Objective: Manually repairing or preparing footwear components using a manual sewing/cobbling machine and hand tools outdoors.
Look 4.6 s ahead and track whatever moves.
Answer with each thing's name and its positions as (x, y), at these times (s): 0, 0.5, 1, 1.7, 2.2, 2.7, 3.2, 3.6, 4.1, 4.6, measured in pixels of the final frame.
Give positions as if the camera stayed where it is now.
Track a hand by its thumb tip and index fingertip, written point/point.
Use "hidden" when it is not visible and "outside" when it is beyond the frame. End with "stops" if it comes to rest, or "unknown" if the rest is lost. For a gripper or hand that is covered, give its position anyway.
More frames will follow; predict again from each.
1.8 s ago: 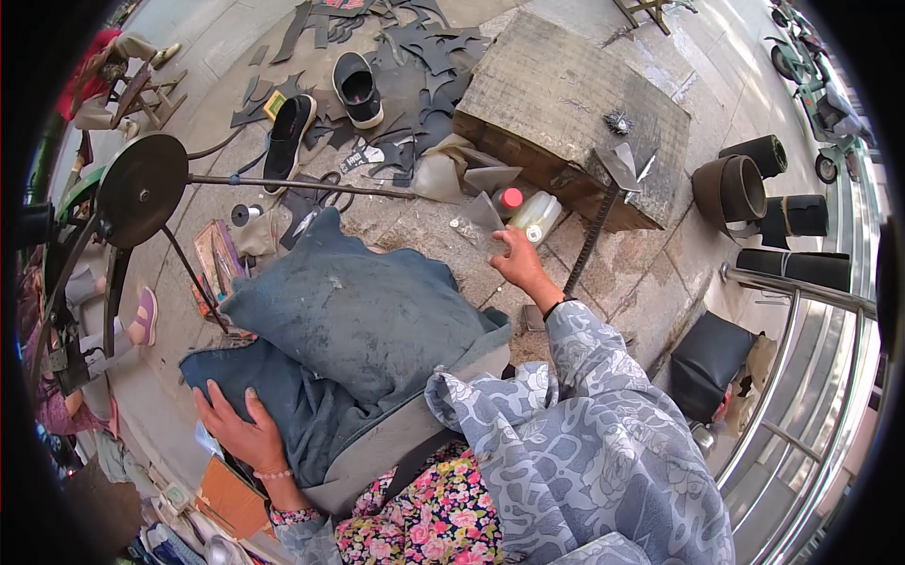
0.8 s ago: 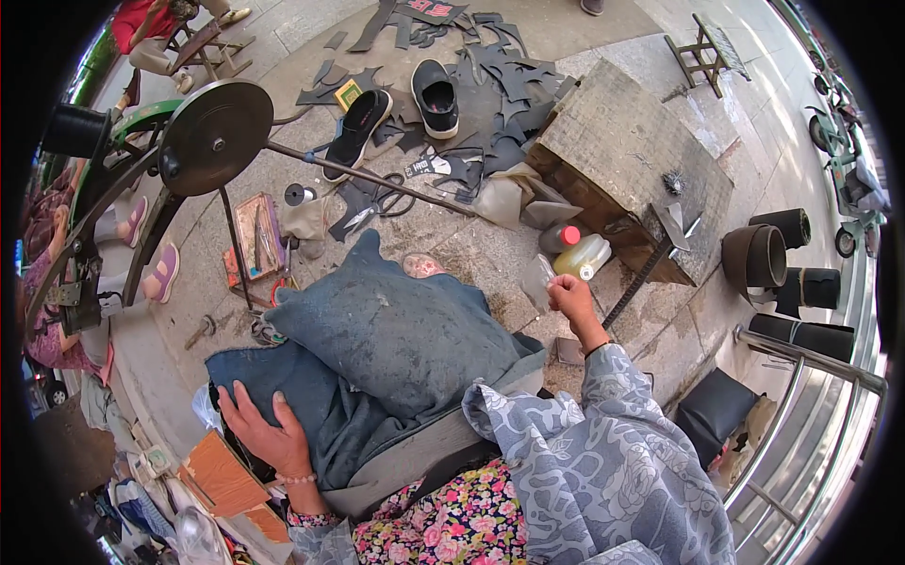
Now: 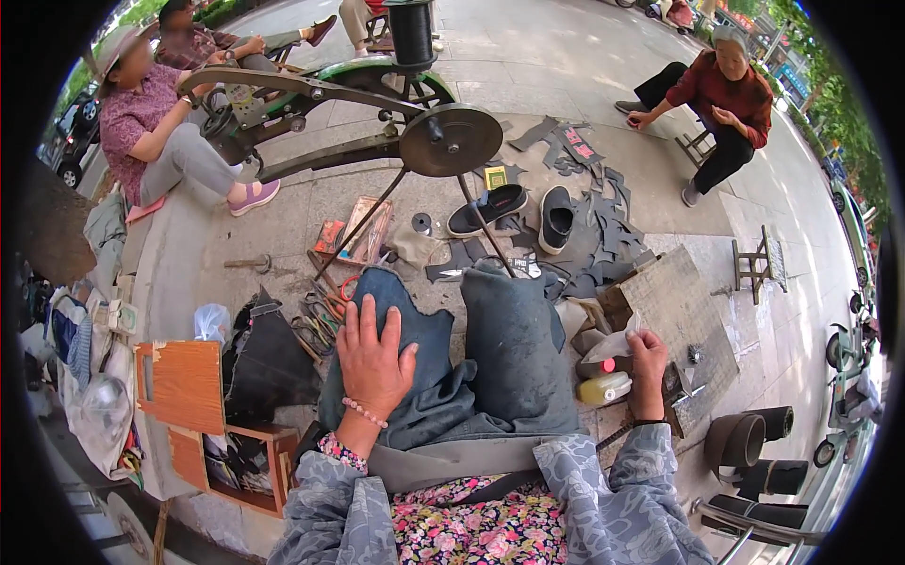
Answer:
small clear plastic bag of metal parts: (609, 349) (548, 298) (487, 375) (484, 400) (497, 390) (496, 344) (498, 339) (503, 338) (513, 342) (496, 335)
left hand: (411, 348)/(393, 312) (455, 359)/(438, 304) (506, 422)/(511, 373) (492, 433)/(512, 392) (483, 398)/(511, 369) (472, 370)/(469, 336) (466, 363)/(469, 337) (471, 365)/(474, 329) (460, 349)/(480, 358) (472, 358)/(464, 315)
right hand: (629, 335)/(630, 342) (571, 304)/(571, 310) (498, 373)/(499, 373) (500, 383)/(485, 393) (537, 371)/(520, 364) (533, 306)/(531, 294) (513, 348)/(503, 296) (505, 334)/(508, 321) (527, 341)/(517, 315) (509, 328)/(509, 305)

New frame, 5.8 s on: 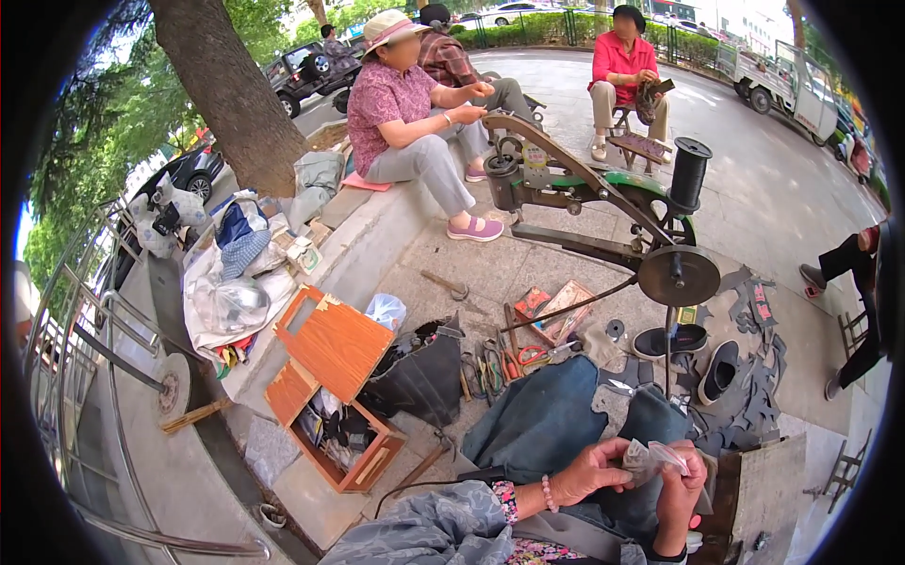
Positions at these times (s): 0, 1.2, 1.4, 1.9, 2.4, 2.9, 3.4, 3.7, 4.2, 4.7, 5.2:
small clear plastic bag of metal parts: (649, 462) (638, 464) (640, 469) (611, 447) (611, 438) (607, 453) (556, 416) (564, 415) (555, 418) stops
left hand: (629, 479)/(642, 455) (624, 472)/(631, 440) (626, 478)/(637, 447) (609, 459)/(614, 429) (604, 442)/(612, 423) (602, 443)/(611, 424) (547, 417)/(554, 390) (547, 412)/(557, 389) stops
right hand: (664, 464)/(665, 462) (652, 459)/(659, 461) (662, 458)/(668, 458) (617, 463)/(624, 445) (611, 467)/(622, 446) unknown

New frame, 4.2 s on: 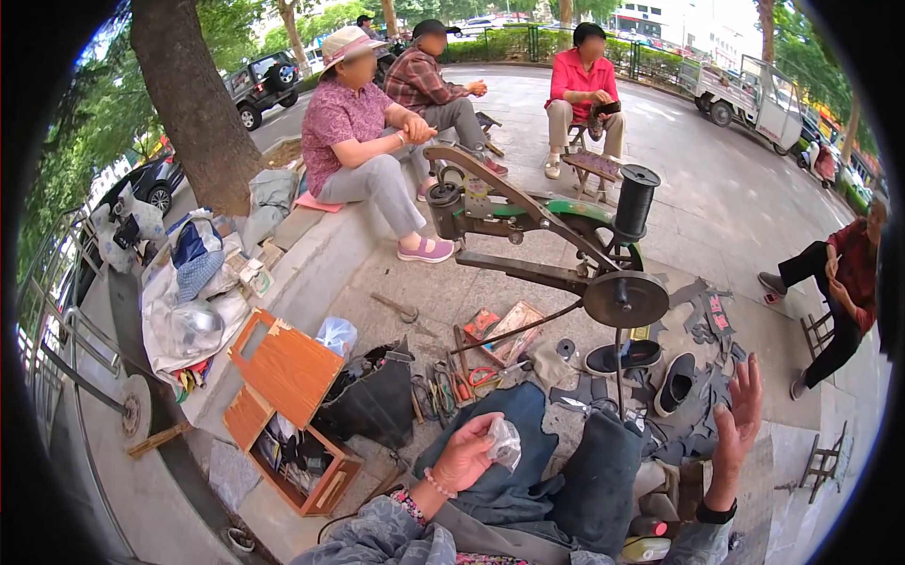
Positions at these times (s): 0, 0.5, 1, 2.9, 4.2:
right hand: (724, 408)/(756, 362) (797, 386)/(827, 364) (795, 296)/(811, 277) (872, 303)/(878, 294) (596, 439)/(603, 421)

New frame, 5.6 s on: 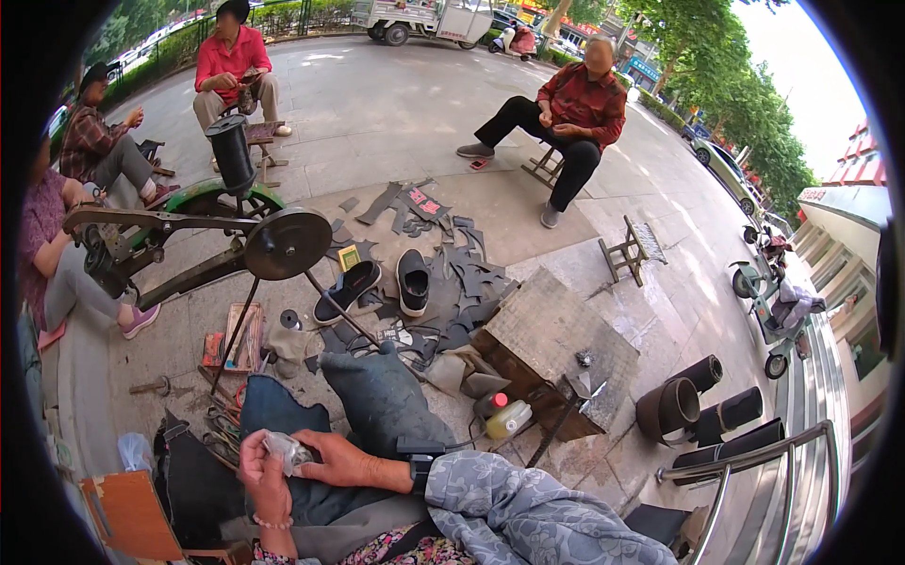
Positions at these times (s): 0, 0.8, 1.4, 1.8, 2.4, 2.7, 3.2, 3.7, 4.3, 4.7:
small clear plastic bag of metal parts: (287, 452) (279, 460) (292, 447) (298, 448) (297, 446) (301, 447) (299, 444) (306, 439) (292, 454) (308, 459)
left hand: (277, 452)/(264, 432) (270, 458)/(255, 436) (285, 447)/(275, 427) (290, 449)/(279, 428) (291, 447)/(280, 427) (291, 447)/(281, 426) (289, 445)/(281, 425) (296, 443)/(285, 423) (280, 455)/(266, 433) (303, 461)/(293, 443)
right hand: (303, 471)/(290, 437) (541, 121)/(578, 101) (547, 178)/(557, 163) (563, 171)/(571, 156) (397, 319)/(392, 292) (362, 384)/(357, 361) (362, 387)/(359, 362) (367, 385)/(364, 361) (348, 400)/(344, 366) (326, 475)/(316, 438)

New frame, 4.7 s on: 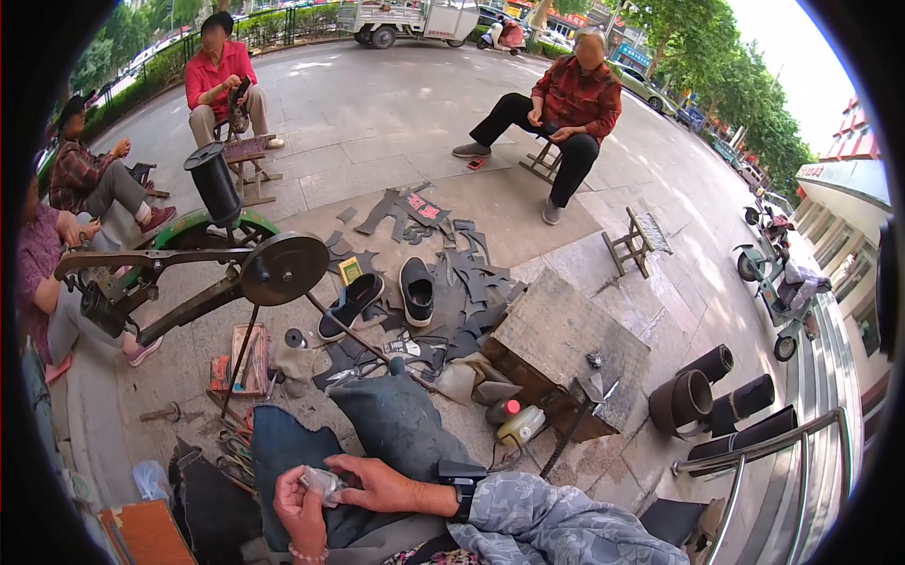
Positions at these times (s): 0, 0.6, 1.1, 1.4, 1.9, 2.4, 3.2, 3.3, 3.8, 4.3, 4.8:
small clear plastic bag of metal parts: (322, 486) (329, 488) (330, 487) (332, 489) (335, 489) (336, 488) (332, 496) (330, 498) (339, 484) (313, 530) outside
left hand: (317, 488)/(305, 470) (323, 489)/(311, 474) (320, 488)/(308, 478) (315, 488)/(304, 479) (316, 487)/(306, 477) (318, 486)/(308, 477) (317, 492)/(305, 481) (315, 493)/(304, 480) (334, 485)/(310, 462) (336, 535)/(318, 519) outside
right hand: (341, 501)/(328, 464) (337, 502)/(328, 478) (339, 501)/(327, 482) (360, 427)/(364, 372) (451, 339)/(464, 292) (396, 425)/(401, 384) (382, 444)/(386, 402) (363, 479)/(354, 431) (355, 487)/(345, 464) (324, 485)/(328, 500) (318, 439)/(320, 442)

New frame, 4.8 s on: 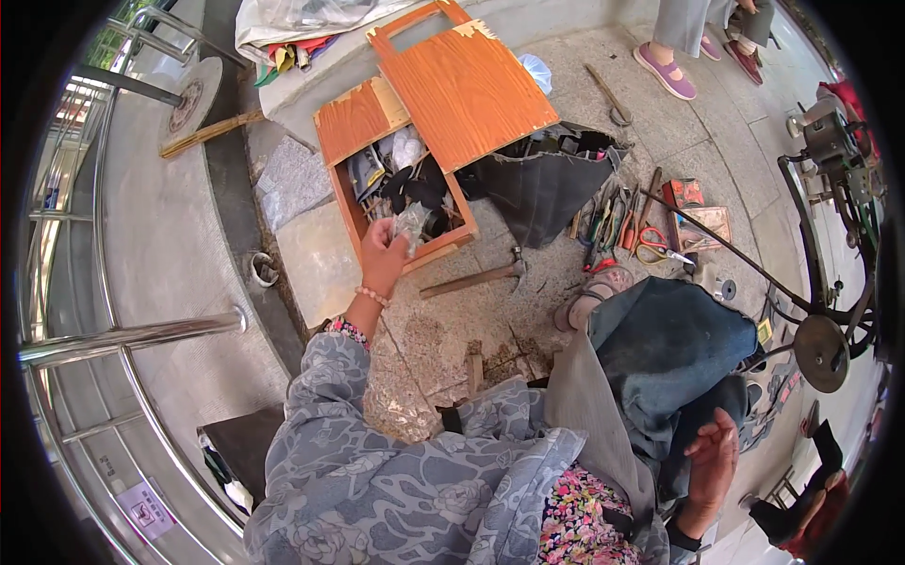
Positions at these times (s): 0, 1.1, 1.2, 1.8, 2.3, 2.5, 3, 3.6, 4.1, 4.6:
small clear plastic bag of metal parts: (410, 226) (430, 238) (428, 239) hidden hidden hidden hidden (408, 240) stops
left hand: (409, 236)/(405, 225) (416, 239)/(415, 239) (416, 246)/(413, 245) (418, 239)/(409, 233) (388, 232)/(379, 231) (404, 232)/(394, 223) (457, 325)/(452, 310) (444, 248)/(442, 235) (409, 195)/(401, 169) (408, 205)/(406, 192)
right hand: (734, 432)/(716, 412) (702, 487)/(718, 476) (702, 487)/(718, 476) (710, 483)/(704, 475) (697, 481)/(693, 469) (694, 492)/(691, 476) (682, 490)/(675, 475) (692, 483)/(682, 472) (684, 505)/(694, 496) (689, 506)/(699, 498)

